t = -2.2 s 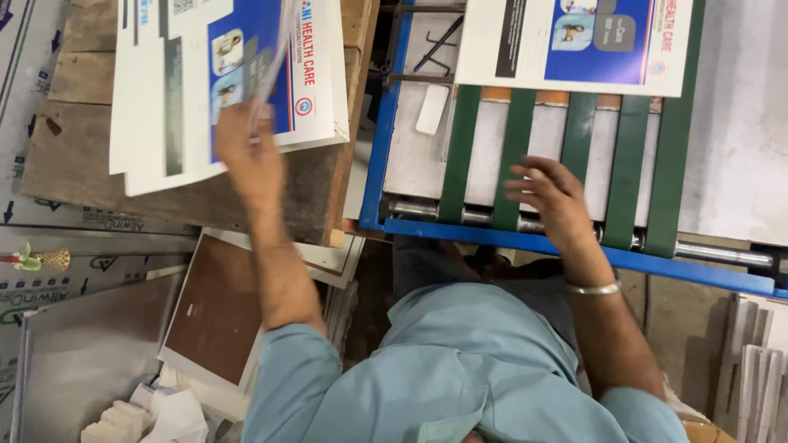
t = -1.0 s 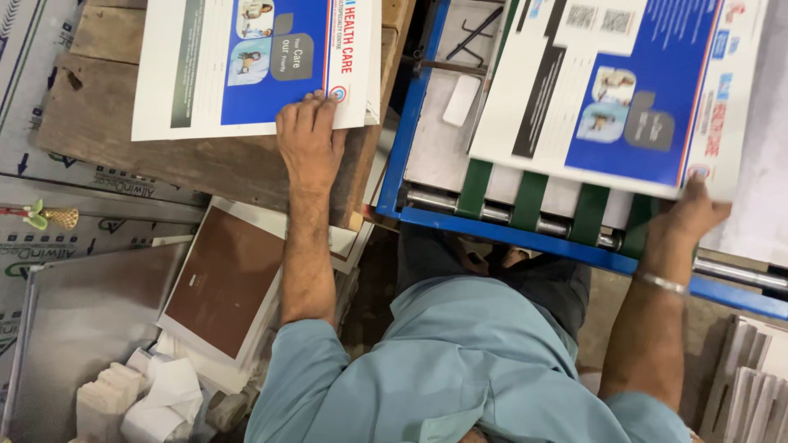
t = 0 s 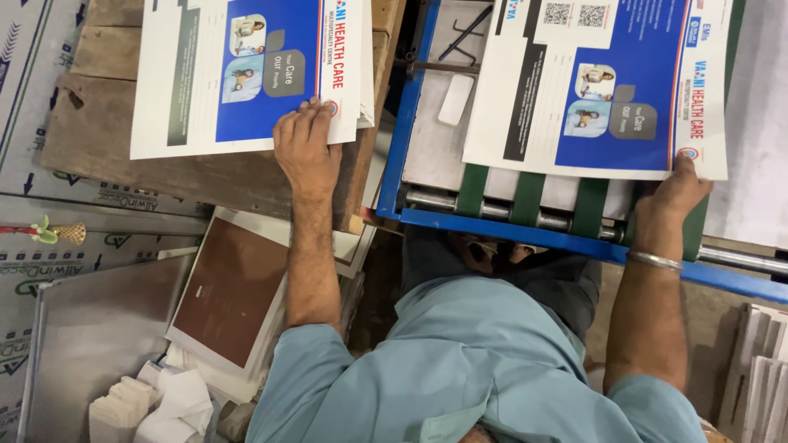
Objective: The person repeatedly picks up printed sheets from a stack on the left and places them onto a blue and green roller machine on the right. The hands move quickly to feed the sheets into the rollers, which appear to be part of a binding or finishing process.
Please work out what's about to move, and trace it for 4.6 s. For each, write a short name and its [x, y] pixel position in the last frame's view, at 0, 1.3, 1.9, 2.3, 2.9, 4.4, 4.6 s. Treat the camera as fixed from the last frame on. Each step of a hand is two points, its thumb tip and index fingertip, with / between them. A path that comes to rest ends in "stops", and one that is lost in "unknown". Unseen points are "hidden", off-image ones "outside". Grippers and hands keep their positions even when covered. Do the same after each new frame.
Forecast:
printed health care sheet: [606, 76] [632, 38] [632, 38] hidden hidden hidden hidden
printed health care sheet: [249, 74] [279, 81] [496, 101] [623, 81] [596, 117] [609, 42] [609, 42]
left hand: [335, 121]/[327, 103] [358, 134]/[355, 102] [378, 146]/[357, 106] [334, 128]/[328, 97] [342, 127]/[324, 99] [299, 127]/[294, 97] [306, 128]/[302, 98]
right hand: [683, 150]/[694, 133] [553, 164]/[541, 151] [626, 147]/[631, 130] [716, 163]/[734, 145] [686, 227]/[698, 210] [641, 171]/[632, 165] [614, 168]/[605, 160]

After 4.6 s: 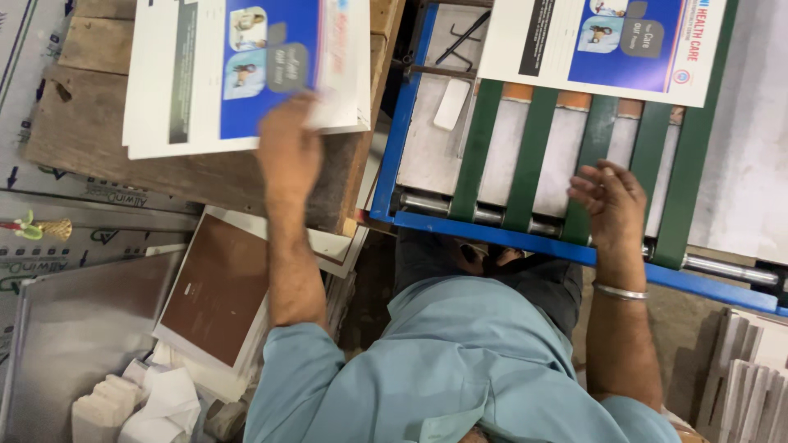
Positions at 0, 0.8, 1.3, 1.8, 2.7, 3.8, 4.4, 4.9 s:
printed health care sheet: [244, 76] [451, 104] [612, 96] [597, 106] [608, 53] [608, 53] hidden hidden
printed health care sheet: hidden [236, 74] [236, 74] [253, 67] [246, 72] [376, 112] [616, 96] [583, 135]
printed health care sheet: hidden hidden hidden hidden hidden [188, 85] [188, 85] [252, 87]
left hand: [305, 123]/[301, 92] [454, 191]/[445, 144] [340, 129]/[330, 93] [338, 128]/[331, 99] [333, 130]/[322, 105] [480, 213]/[478, 163] [338, 128]/[326, 97] [341, 130]/[327, 102]
right hand: [609, 169]/[600, 161] [561, 161]/[570, 137] [689, 188]/[707, 179] [661, 205]/[679, 195] [642, 187]/[630, 183] [511, 167]/[503, 148] [700, 179]/[717, 166] [667, 245]/[681, 236]

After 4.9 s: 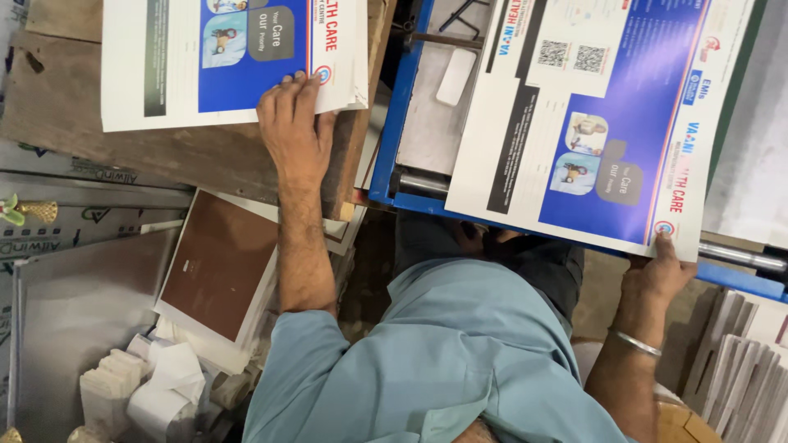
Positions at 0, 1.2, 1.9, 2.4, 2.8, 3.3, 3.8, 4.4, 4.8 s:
printed health care sheet: [593, 121] [627, 52] [627, 52] hidden hidden hidden hidden hidden hidden
printed health care sheet: [232, 62] [228, 61] [379, 100] [603, 86] [603, 96] [597, 123] [600, 98] [610, 69] [610, 69]
printed health care sheet: hidden hidden [167, 68] [167, 68] [228, 65] [233, 60] [230, 63] [230, 62] [252, 74]
left hand: [331, 110]/[315, 79] [321, 107]/[304, 78] [480, 186]/[481, 141] [326, 92]/[315, 56] [339, 103]/[322, 71] [337, 97]/[313, 70] [343, 98]/[314, 73] [334, 101]/[309, 73] [336, 97]/[335, 68]
right hand: [665, 230]/[678, 220] [627, 176]/[615, 169] [528, 143]/[518, 121] [693, 163]/[709, 148] [685, 192]/[703, 186] [665, 228]/[678, 211] [661, 176]/[665, 163] [625, 193]/[613, 187] [565, 171]/[551, 158]

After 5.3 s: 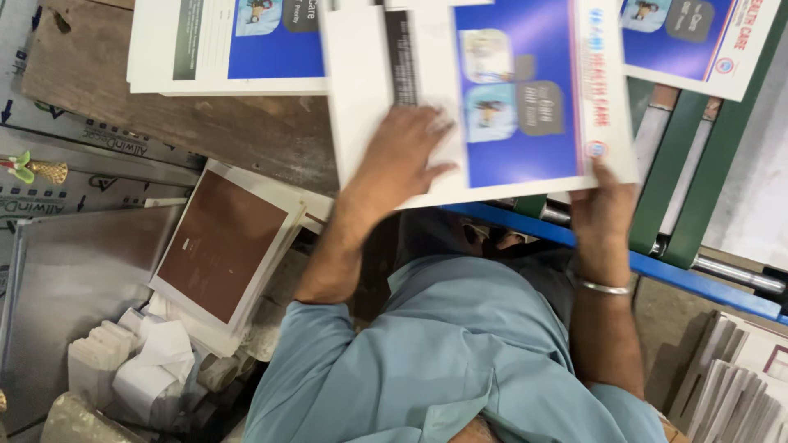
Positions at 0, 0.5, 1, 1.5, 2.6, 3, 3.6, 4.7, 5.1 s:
printed health care sheet: [474, 98] [632, 102] [611, 126] [629, 119] [679, 66] [679, 66] [679, 66] hidden hidden
printed health care sheet: [228, 44] [228, 44] [284, 32] [298, 36] [306, 28] [313, 34] [322, 33] [607, 90] [626, 113]
left hand: [456, 169]/[448, 125] [356, 90]/[357, 58] [370, 90]/[353, 61] [370, 89]/[345, 58] [368, 88]/[341, 55] [372, 90]/[345, 56] [374, 94]/[351, 59] [400, 122]/[384, 74] [354, 91]/[349, 59]
right hand: [596, 157]/[602, 135] [712, 199]/[726, 183] [674, 243]/[685, 230] [687, 221]/[700, 210] [628, 222]/[626, 214] [631, 222]/[629, 214] [633, 224]/[631, 216] [672, 148]/[699, 130] [692, 198]/[711, 191]

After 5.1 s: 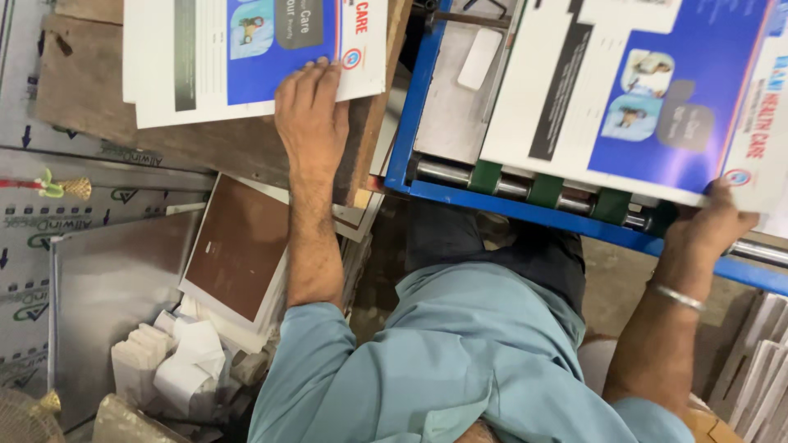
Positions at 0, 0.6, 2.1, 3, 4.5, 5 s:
printed health care sheet: [640, 92] [639, 76] hidden hidden hidden hidden
printed health care sheet: [259, 57] [259, 59] [615, 73] [612, 119] [597, 36] [597, 36]
printed health care sheet: hidden hidden [230, 66] [244, 69] [237, 83] [408, 83]
left hand: [344, 96]/[334, 65] [338, 98]/[331, 67] [355, 74]/[329, 32] [337, 87]/[329, 69] [323, 82]/[309, 48] [506, 160]/[500, 96]
right hand: [723, 177]/[745, 167] [723, 117]/[733, 95] [746, 146]/[767, 119] [709, 223]/[716, 205] [684, 158]/[673, 150] [541, 117]/[542, 84]

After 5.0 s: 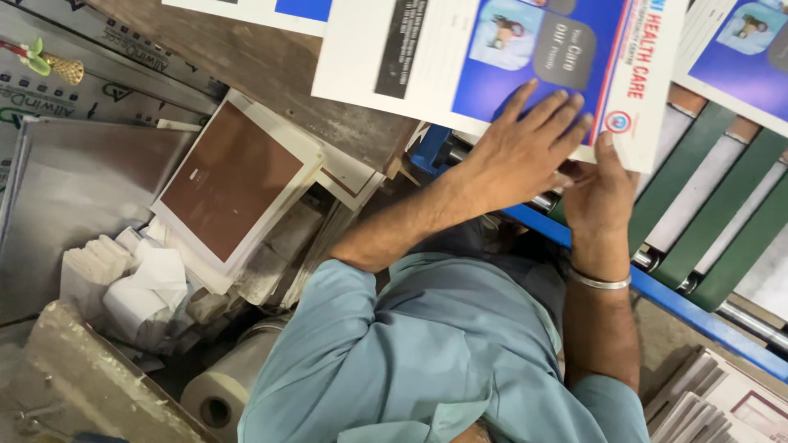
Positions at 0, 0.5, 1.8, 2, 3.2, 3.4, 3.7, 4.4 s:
printed health care sheet: [499, 68] [675, 125] [668, 157] [668, 150] [776, 107] [776, 107] hidden hidden
printed health care sheet: [271, 12] [271, 12] [328, 6] [329, 11] [489, 89] [561, 114] [682, 139] [665, 165]
printed health care sheet: hidden hidden hidden hidden outside outside outside [375, 5]
left hand: [557, 174]/[576, 109] [427, 48]/[434, 8] [432, 60]/[422, 21] [434, 63]/[420, 23] [541, 191]/[561, 138] [496, 144]/[497, 75] [439, 44]/[437, 0] [420, 58]/[423, 22]
right hand: [609, 142]/[617, 110] [755, 223]/[767, 214] [717, 250]/[734, 246] [719, 234]/[733, 224] [580, 161]/[581, 135] [652, 169]/[678, 145] [745, 225]/[766, 210] [718, 264]/[739, 261]

